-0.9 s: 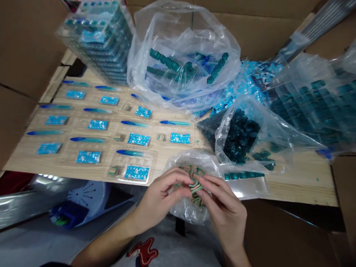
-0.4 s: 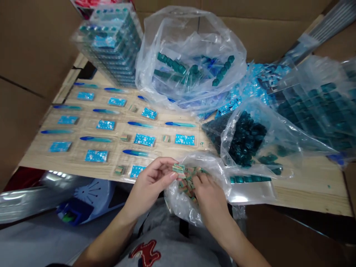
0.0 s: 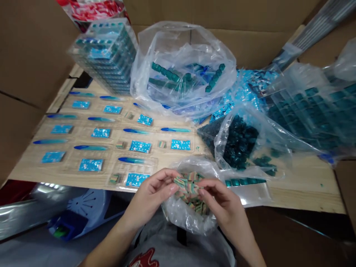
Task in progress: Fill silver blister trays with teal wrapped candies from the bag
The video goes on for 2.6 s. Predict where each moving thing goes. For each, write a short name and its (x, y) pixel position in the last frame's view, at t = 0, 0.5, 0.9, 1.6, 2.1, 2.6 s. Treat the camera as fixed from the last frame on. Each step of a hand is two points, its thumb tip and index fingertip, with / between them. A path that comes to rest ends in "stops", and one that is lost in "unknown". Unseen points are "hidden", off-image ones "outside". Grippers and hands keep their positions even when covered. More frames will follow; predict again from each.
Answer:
bunch of tan and teal wrapped candies: (181, 183) (198, 203) (200, 206) (188, 198) (197, 197) (187, 203)
left hand: (180, 185)/(182, 179) (190, 203)/(199, 200) (191, 208)/(201, 204) (186, 196)/(189, 192) (190, 199)/(196, 188) (188, 207)/(188, 200)
right hand: (199, 188)/(195, 188) (206, 195)/(206, 192) (206, 199)/(205, 194) (205, 196)/(203, 187) (205, 199)/(200, 194) (217, 192)/(214, 187)

